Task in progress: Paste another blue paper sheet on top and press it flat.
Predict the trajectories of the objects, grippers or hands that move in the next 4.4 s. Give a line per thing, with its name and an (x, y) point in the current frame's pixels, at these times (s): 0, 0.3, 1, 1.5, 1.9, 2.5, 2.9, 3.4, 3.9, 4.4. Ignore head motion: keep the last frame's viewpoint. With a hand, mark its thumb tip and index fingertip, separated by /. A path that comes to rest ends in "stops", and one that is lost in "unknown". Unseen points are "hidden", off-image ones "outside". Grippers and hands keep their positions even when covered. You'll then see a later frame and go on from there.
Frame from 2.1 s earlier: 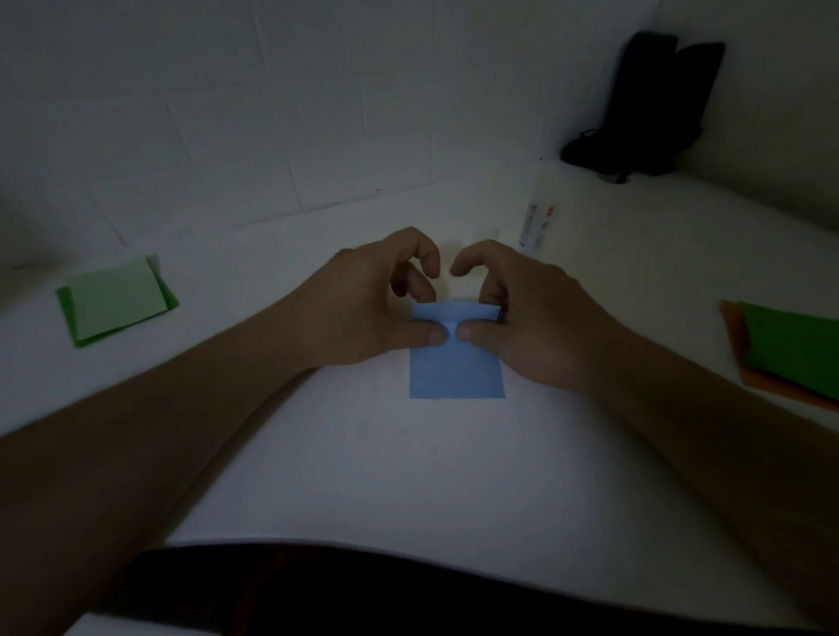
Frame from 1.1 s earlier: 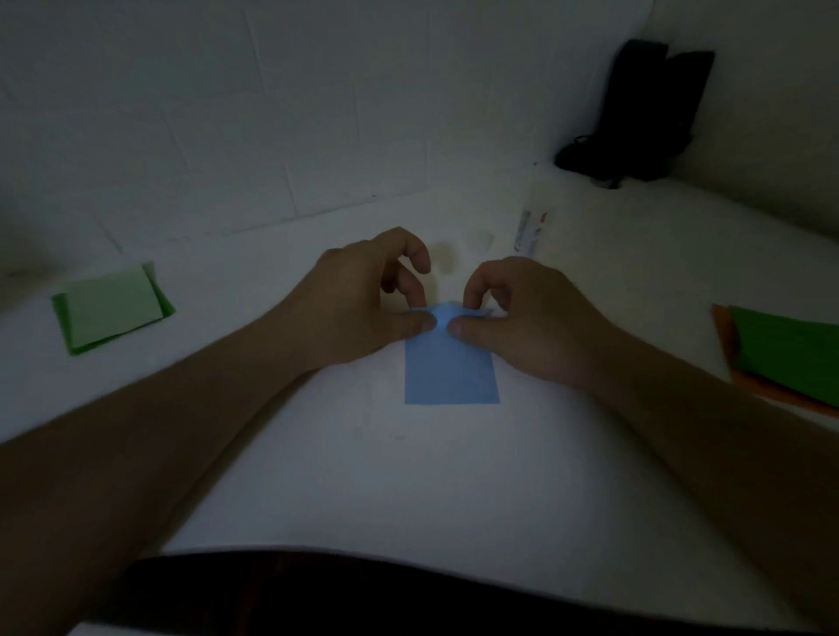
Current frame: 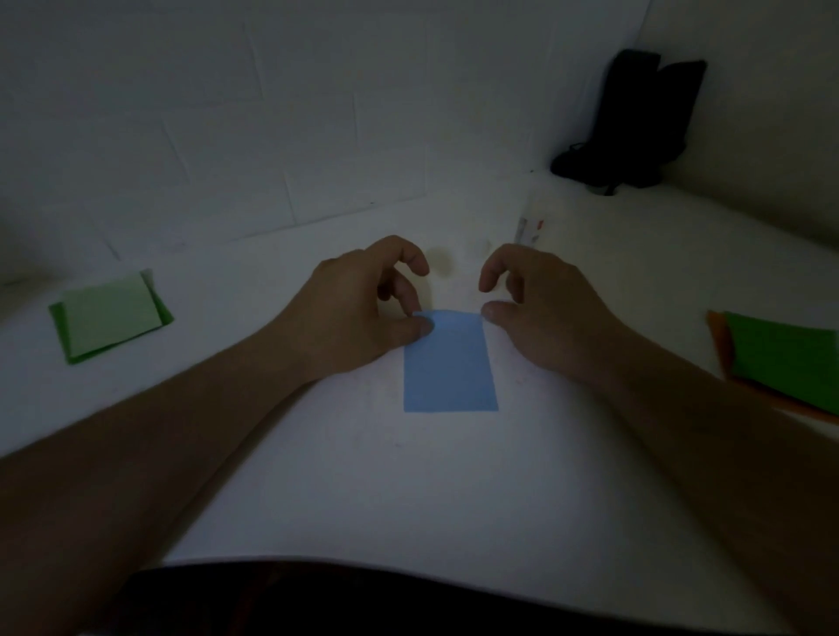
left hand: (428, 326)/(422, 274) (430, 328)/(423, 274) (428, 324)/(421, 271) (426, 318)/(419, 267) (414, 317)/(416, 270) (416, 304)/(410, 263) (416, 310)/(414, 259) (434, 327)/(424, 262) (424, 379)/(441, 294) (430, 410)/(459, 294)
right hand: (480, 303)/(489, 291) (452, 311)/(473, 291) (439, 308)/(465, 293) (428, 304)/(461, 293) (430, 300)/(461, 297) (447, 293)/(484, 294) (442, 294)/(482, 295) (453, 333)/(491, 314) (471, 367)/(506, 336) (461, 394)/(497, 352)

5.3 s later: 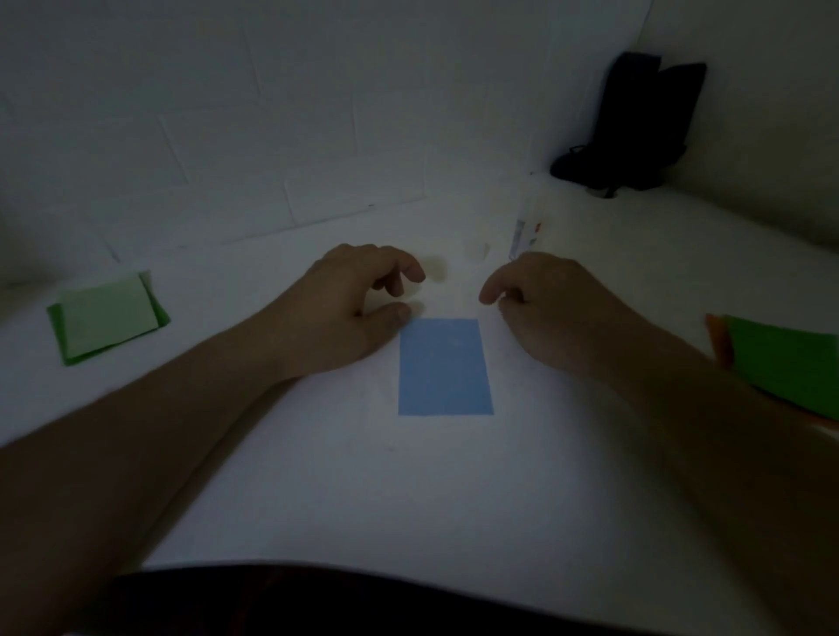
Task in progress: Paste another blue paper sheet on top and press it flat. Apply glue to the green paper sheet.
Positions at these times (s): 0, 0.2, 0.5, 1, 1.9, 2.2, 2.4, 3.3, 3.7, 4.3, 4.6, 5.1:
blue paper sheet: (443, 366) (443, 366) (443, 366) (445, 366) (450, 338) (436, 294) (428, 277) (462, 287) (432, 256) (125, 252) (77, 296) (93, 312)
left hand: (409, 307)/(417, 279) (406, 306)/(422, 281) (424, 318)/(431, 290) (401, 300)/(427, 290) (418, 277)/(412, 300) (393, 250)/(395, 266) (376, 231)/(392, 246) (429, 328)/(409, 247) (421, 314)/(412, 240) (111, 299)/(92, 243) (59, 327)/(34, 293) (68, 342)/(72, 319)
right hand: (509, 294)/(482, 296) (509, 305)/(480, 306) (483, 310)/(479, 313) (452, 312)/(467, 309) (478, 264)/(483, 238) (439, 305)/(435, 291) (444, 311)/(441, 300) (489, 223)/(480, 272) (458, 240)/(471, 220) (184, 252)/(171, 239) (124, 288)/(118, 283) (128, 311)/(126, 304)

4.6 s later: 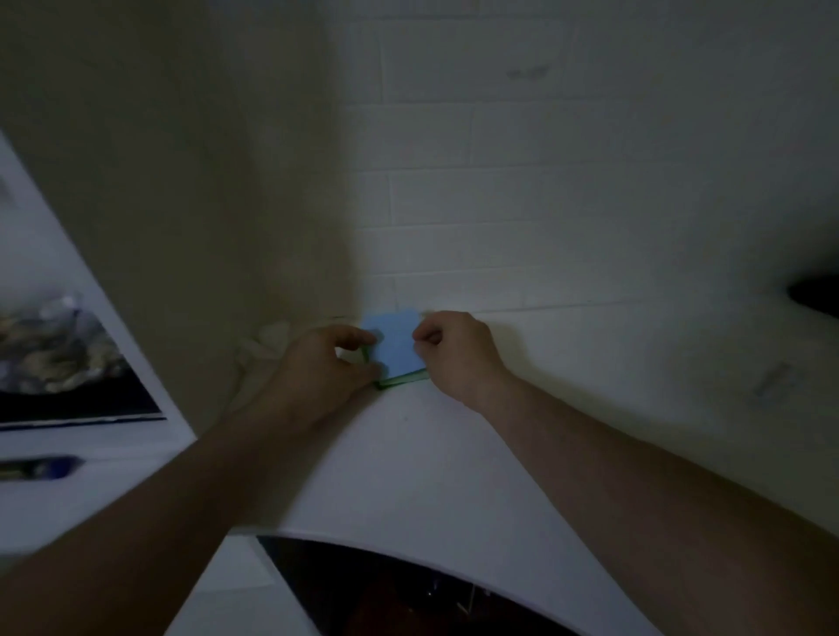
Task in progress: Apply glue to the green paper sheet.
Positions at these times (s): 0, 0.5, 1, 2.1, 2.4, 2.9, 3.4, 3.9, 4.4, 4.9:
blue paper sheet: (396, 344) (396, 355) (403, 359) stops
green paper sheet: outside outside outside outside outside (712, 450) (705, 464) (699, 462) (712, 466) (679, 499)
white glue stick: (773, 382) (773, 382) (773, 382) (773, 382) (773, 382) (773, 382) (773, 382) (773, 382) (806, 365) (780, 397)
left hand: (386, 364)/(376, 337) (384, 374)/(383, 356) (711, 409)/(722, 397) outside outside (692, 415)/(705, 395) (687, 429)/(724, 424) (678, 450)/(702, 421) (710, 417)/(719, 413) (708, 482)/(659, 450)
right hand: (420, 343)/(415, 338) (416, 358)/(411, 352) (777, 395)/(761, 384) outside outside (745, 434)/(763, 423) outside outside (779, 371)/(786, 388) (769, 429)/(774, 375)

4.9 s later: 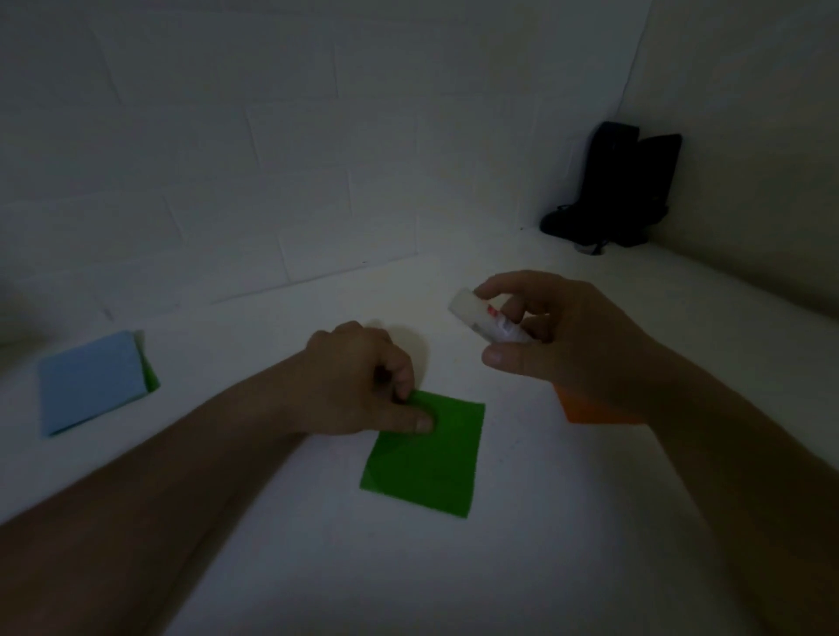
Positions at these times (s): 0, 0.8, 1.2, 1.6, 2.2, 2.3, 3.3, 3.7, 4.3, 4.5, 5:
green paper sheet: (426, 451) (434, 444) (434, 450) (436, 451) (436, 452) (436, 452) (439, 453) stops
white glue stick: (489, 321) (476, 320) (420, 361) (411, 352) (411, 349) (424, 334) (420, 361) (456, 366) (436, 356) (461, 356) (445, 359)
left hand: (435, 427)/(404, 405) (408, 438)/(389, 400) (410, 444)/(368, 404) (409, 441)/(362, 393) (409, 444)/(364, 393) (410, 447)/(364, 393) (408, 447)/(369, 391) (404, 458)/(378, 394) (404, 461)/(391, 395) stops
right hand: (482, 355)/(478, 301) (474, 303)/(462, 310) (401, 351)/(412, 357) (393, 364)/(401, 349) (396, 357)/(401, 346) (403, 344)/(409, 327) (399, 369)/(412, 373) (433, 380)/(449, 384) (414, 364)/(425, 364) (436, 365)/(456, 372) (423, 368)/(437, 373)

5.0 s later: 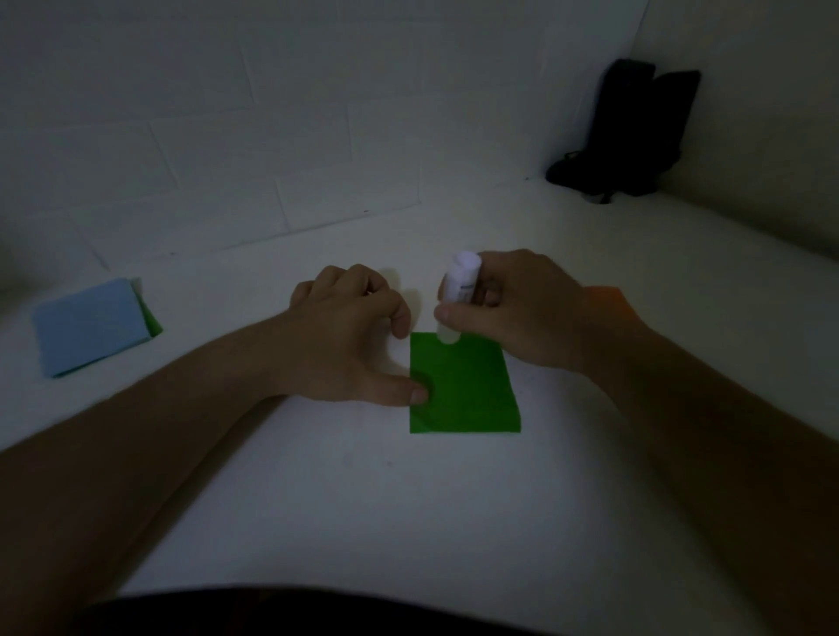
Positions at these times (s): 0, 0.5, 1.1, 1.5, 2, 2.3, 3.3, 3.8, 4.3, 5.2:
white glue stick: (458, 296) (509, 282) (494, 283) (508, 294) (438, 303) (431, 293) (423, 296) (437, 304) (442, 287) (497, 303)
left hand: (418, 397)/(403, 339) (419, 398)/(402, 343) (419, 398)/(402, 342) (419, 399)/(402, 342) (418, 399)/(403, 343) (419, 398)/(401, 335) (420, 397)/(393, 331) (419, 380)/(390, 332) (421, 380)/(393, 331) (417, 391)/(395, 333)
right hand: (434, 306)/(448, 312) (487, 291)/(503, 297) (473, 296)/(486, 306) (492, 315)/(509, 320) (417, 313)/(430, 317) (406, 300)/(416, 311) (402, 302)/(406, 303) (415, 316)/(433, 320) (422, 298)/(434, 302) (480, 314)/(500, 323)

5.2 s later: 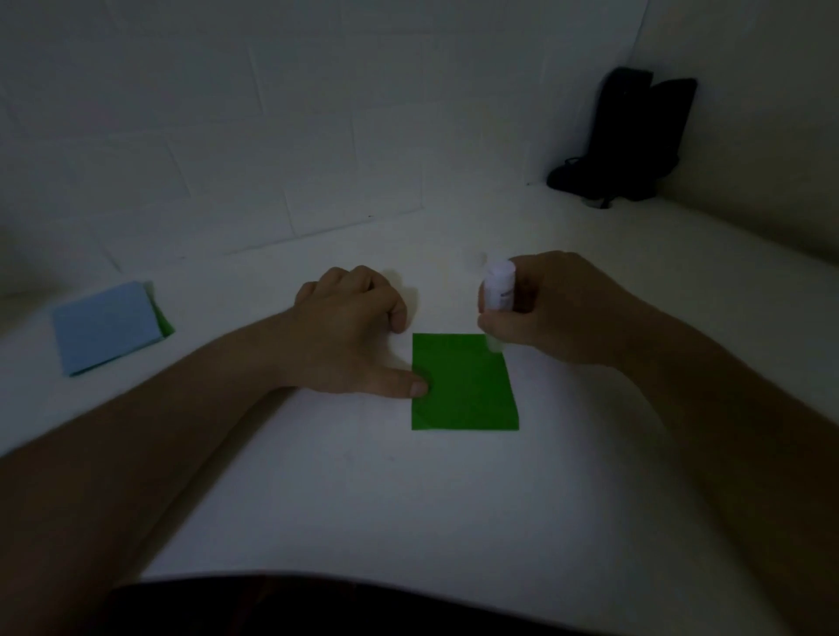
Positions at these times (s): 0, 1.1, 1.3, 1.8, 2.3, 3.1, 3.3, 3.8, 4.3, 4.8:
white glue stick: (497, 304) (499, 311) (506, 288) (515, 297) (447, 296) (426, 304) (433, 299) (418, 308) (437, 299) (433, 296)
right hand: (480, 316)/(500, 324) (485, 321)/(491, 329) (486, 302)/(502, 310) (494, 314)/(512, 317) (428, 303)/(443, 304) (409, 315)/(426, 316) (414, 308)/(427, 310) (399, 322)/(416, 322) (415, 306)/(433, 311) (408, 303)/(416, 305)

